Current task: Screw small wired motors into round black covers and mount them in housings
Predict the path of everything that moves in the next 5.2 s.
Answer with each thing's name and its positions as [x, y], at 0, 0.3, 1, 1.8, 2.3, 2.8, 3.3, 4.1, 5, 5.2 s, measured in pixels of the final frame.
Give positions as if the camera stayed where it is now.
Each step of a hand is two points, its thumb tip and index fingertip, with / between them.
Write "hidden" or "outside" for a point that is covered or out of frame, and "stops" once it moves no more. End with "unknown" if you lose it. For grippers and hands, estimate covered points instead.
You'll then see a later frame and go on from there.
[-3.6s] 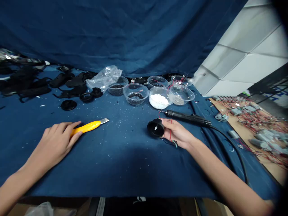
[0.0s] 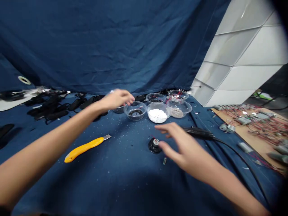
round black cover with small wired motor: [155, 145] [153, 144] [153, 141] [152, 141] stops
left hand: [132, 102]/[132, 101] [139, 117]/[139, 117] [123, 108]/[121, 108] [132, 96]/[130, 97] [155, 104]/[156, 105] [158, 93]/[159, 93] [147, 143]/[146, 139] [148, 143]/[150, 142] [149, 145]/[150, 144] [149, 145]/[149, 143]
right hand: [162, 148]/[158, 130] [156, 144]/[150, 138] [155, 140]/[149, 133] [154, 141]/[149, 133] [157, 138]/[153, 133] [156, 138]/[153, 135] [154, 139]/[151, 135] stops

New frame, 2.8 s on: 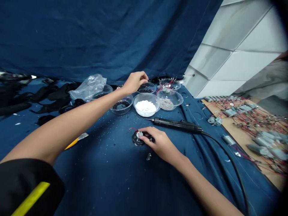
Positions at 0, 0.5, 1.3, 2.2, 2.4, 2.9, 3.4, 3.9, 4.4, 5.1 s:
left hand: [146, 82]/[147, 82] [128, 146]/[128, 140] [131, 144]/[133, 142] [133, 145]/[134, 143] [133, 145]/[133, 142] [137, 152]/[136, 141] [137, 149]/[142, 144] [134, 143]/[135, 141] [133, 144]/[135, 143] [135, 143]/[135, 141]
right hand: [141, 138]/[138, 133] [138, 139]/[135, 134] [137, 139]/[135, 134] [138, 139]/[135, 134] [137, 139]/[135, 134] [147, 140]/[142, 129] [143, 145]/[137, 133] [141, 144]/[139, 142] [139, 133]/[136, 131] [140, 132]/[138, 131]

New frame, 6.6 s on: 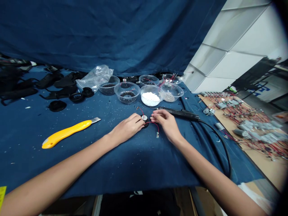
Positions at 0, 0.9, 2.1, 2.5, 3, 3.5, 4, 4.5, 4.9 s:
round black cover with small wired motor: [144, 121] [149, 127] [157, 121] stops
black corded electric screwdriver: [180, 115] [208, 111] [231, 104] [229, 104] [214, 108] [189, 113] [185, 114] stops
left hand: [144, 127]/[144, 126] [147, 133]/[148, 130] [176, 92]/[172, 93] [172, 97]/[171, 96] [169, 88]/[167, 87] [157, 122]/[155, 123] [160, 122]/[156, 123] [157, 121]/[157, 122] [160, 122]/[160, 121]
right hand: [154, 114]/[154, 113] [201, 103]/[201, 106] [224, 100]/[225, 99] [222, 100]/[224, 100] [210, 102]/[212, 103] [188, 106]/[189, 108] [184, 106]/[185, 109] stops

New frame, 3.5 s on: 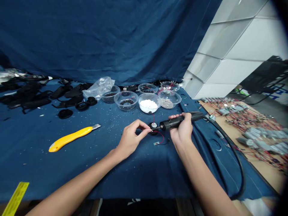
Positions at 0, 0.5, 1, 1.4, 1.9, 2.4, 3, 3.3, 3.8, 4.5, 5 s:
black corded electric screwdriver: [182, 121] [179, 121] [178, 122] [179, 122] [182, 122] [183, 122] [192, 120] [196, 117] [192, 116] [195, 118] [196, 119]
left hand: [150, 130]/[148, 130] [152, 130]/[149, 131] [149, 129]/[150, 129] [152, 129]/[152, 128] [151, 133]/[152, 131] [151, 133]/[151, 132] [152, 136]/[151, 132] [150, 137]/[151, 135] [151, 137]/[151, 135] [152, 136]/[152, 134] [154, 138]/[152, 132]
right hand: [182, 113]/[183, 115] [178, 114]/[179, 116] [177, 115]/[179, 117] [179, 115]/[181, 117] [182, 115]/[184, 118] [183, 116]/[184, 118] [190, 113]/[190, 116] [188, 113]/[191, 114] [183, 112]/[186, 114] [189, 112]/[189, 115] [191, 112]/[191, 115]

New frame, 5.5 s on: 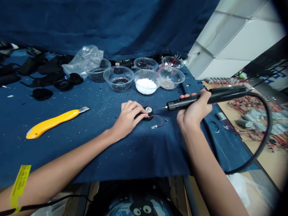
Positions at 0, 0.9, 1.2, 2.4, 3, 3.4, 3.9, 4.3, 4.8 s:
black corded electric screwdriver: [206, 98] [179, 105] stops
right hand: [203, 90]/[201, 94] [154, 122]/[148, 116] [152, 121]/[146, 118] [152, 118]/[147, 116] [151, 118]/[149, 117] [152, 118]/[150, 116] stops

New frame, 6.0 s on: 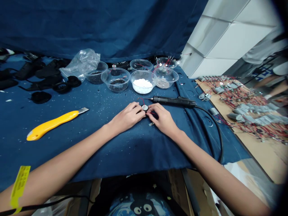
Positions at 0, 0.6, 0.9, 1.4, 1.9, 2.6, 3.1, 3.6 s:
left hand: [144, 117]/[142, 116] [140, 116]/[143, 116] [141, 116]/[142, 115] [143, 116]/[143, 114] [143, 116]/[142, 113] [141, 120]/[141, 117] [140, 126]/[138, 125] [144, 114]/[142, 112]

